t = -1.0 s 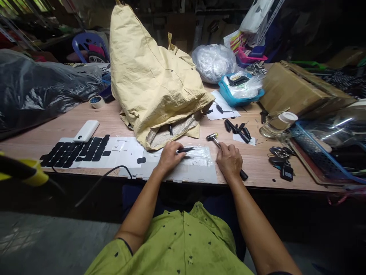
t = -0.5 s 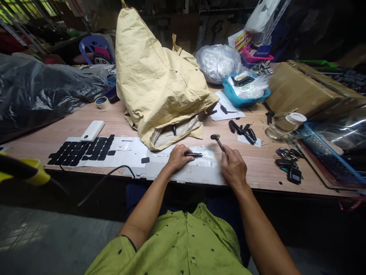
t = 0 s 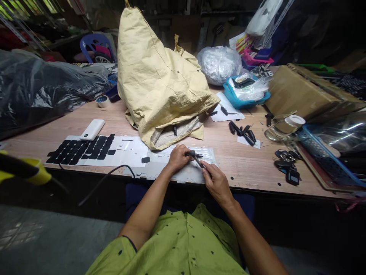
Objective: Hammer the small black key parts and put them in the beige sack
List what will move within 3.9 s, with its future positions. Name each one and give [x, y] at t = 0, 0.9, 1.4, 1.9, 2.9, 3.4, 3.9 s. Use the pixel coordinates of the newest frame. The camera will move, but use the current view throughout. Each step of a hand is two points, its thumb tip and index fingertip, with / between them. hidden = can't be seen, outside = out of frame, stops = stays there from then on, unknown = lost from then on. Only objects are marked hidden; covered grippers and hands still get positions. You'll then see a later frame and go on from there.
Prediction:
small metal hammer with black handle: [204, 168] [230, 156] [230, 156] [229, 156] [230, 157] [227, 151] [209, 166]
small black key part: [175, 130] [175, 130] [175, 130] [175, 130] [192, 155] stops
left hand: [193, 157]/[193, 156] [193, 156]/[192, 155] [195, 201]/[197, 199] [194, 210]/[192, 208] [193, 159]/[191, 156] [193, 157]/[193, 154] [194, 157]/[195, 154]
right hand: [204, 168]/[198, 161] [224, 149]/[221, 145] [223, 150]/[221, 144] [223, 150]/[220, 145] [223, 150]/[221, 144] [224, 150]/[222, 143] [207, 167]/[202, 158]

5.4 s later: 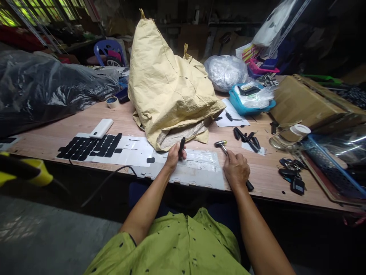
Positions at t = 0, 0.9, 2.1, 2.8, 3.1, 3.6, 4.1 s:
small black key part: hidden hidden hidden hidden hidden [173, 152] [194, 156]
left hand: [179, 138]/[184, 148] [189, 199]/[190, 194] [167, 127]/[163, 123] [171, 135]/[170, 128] [183, 142]/[188, 137] [174, 152]/[178, 149] [195, 160]/[195, 157]

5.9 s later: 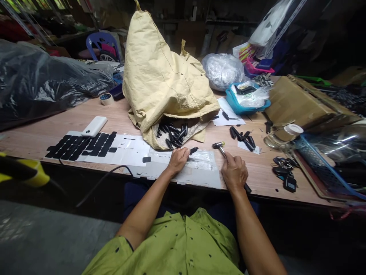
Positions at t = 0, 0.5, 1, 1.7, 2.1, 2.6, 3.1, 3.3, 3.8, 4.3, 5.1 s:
small metal hammer with black handle: [231, 165] [230, 165] [230, 165] [230, 164] [230, 165] [229, 164] [209, 169] [208, 171] [208, 171] [231, 161] [231, 161]
small black key part: hidden hidden hidden [166, 140] [164, 140] [191, 154] [191, 156] [191, 156] [191, 156] [191, 155] [202, 211]
left hand: [188, 150]/[189, 158] [189, 152]/[187, 162] [182, 199]/[181, 196] [168, 141]/[167, 143] [166, 142]/[164, 143] [189, 157]/[192, 154] [191, 159]/[191, 155] [191, 158]/[192, 156] [191, 158]/[192, 155] [191, 156]/[191, 156] [203, 209]/[195, 215]
right hand: [226, 160]/[223, 154] [225, 159]/[223, 153] [226, 160]/[223, 153] [225, 160]/[222, 153] [224, 159]/[222, 153] [224, 159]/[221, 152] [209, 168]/[204, 159] [206, 169]/[200, 161] [207, 170]/[201, 161] [226, 154]/[223, 149] [226, 154]/[224, 148]

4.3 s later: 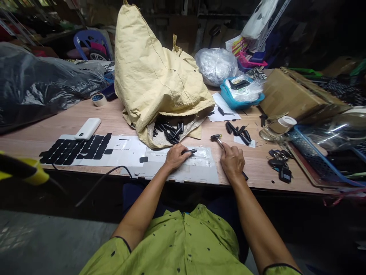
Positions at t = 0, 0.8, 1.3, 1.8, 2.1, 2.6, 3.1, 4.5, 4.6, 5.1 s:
small metal hammer with black handle: [229, 156] [229, 155] [228, 155] [230, 156] [230, 156] [229, 155] [215, 158] [227, 157] stops
small black key part: [189, 151] [202, 206] hidden hidden hidden hidden hidden hidden hidden hidden
small black key part: hidden hidden hidden hidden [164, 130] [191, 152] [191, 153] [190, 152] [190, 153] [194, 205]
left hand: [189, 152]/[189, 153] [203, 204]/[196, 210] [192, 199]/[191, 199] [170, 130]/[170, 136] [167, 132]/[167, 136] [191, 154]/[190, 152] [191, 156]/[191, 153] [191, 154]/[189, 154] [191, 154]/[189, 153] [193, 210]/[194, 206]
right hand: [224, 149]/[221, 144] [224, 149]/[222, 143] [223, 149]/[221, 143] [223, 150]/[221, 144] [224, 150]/[221, 144] [223, 150]/[221, 144] [213, 158]/[208, 150] [222, 151]/[219, 145] stops

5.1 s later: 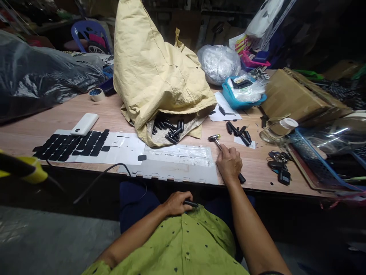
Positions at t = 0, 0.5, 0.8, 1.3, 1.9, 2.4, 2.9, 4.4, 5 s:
small metal hammer with black handle: [226, 157] [226, 158] [226, 157] [224, 158] [222, 154] [202, 166] [207, 167] [226, 156] [225, 156]
small black key part: hidden hidden hidden [174, 132] [189, 153] [188, 153] [189, 153] hidden hidden
left hand: [190, 210]/[191, 205] [186, 199]/[187, 198] [197, 171]/[197, 172] [177, 135]/[176, 133] [189, 155]/[190, 152] stops
right hand: [221, 152]/[219, 145] [221, 152]/[219, 145] [220, 152]/[218, 146] [219, 152]/[217, 145] [220, 152]/[216, 145] [201, 166]/[195, 158] [206, 166]/[200, 158] [221, 150]/[218, 144] [220, 150]/[218, 144]

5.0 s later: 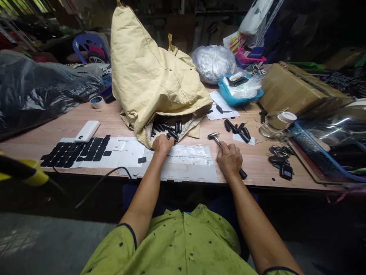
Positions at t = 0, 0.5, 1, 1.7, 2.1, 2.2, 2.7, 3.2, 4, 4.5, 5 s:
small metal hammer with black handle: [227, 154] [226, 154] [226, 154] [203, 165] [205, 164] [204, 165] [205, 167] [229, 154] stops
small black key part: [168, 137] [166, 138] [189, 153] [191, 153] [192, 153] [191, 153] [191, 153] [191, 154] hidden hidden hidden
left hand: [170, 138]/[167, 141] [169, 141]/[167, 140] [187, 156]/[189, 151] [190, 156]/[191, 153] [190, 156]/[192, 153] [190, 156]/[191, 153] [190, 156]/[192, 152] [189, 156]/[191, 153] [183, 198]/[186, 192] [194, 206]/[197, 205] [170, 136]/[168, 139]
right hand: [222, 149]/[219, 142] [221, 149]/[218, 142] [220, 148]/[218, 142] [201, 165]/[195, 156] [203, 164]/[197, 155] [202, 165]/[196, 156] [204, 166]/[198, 158] [224, 148]/[221, 142] stops

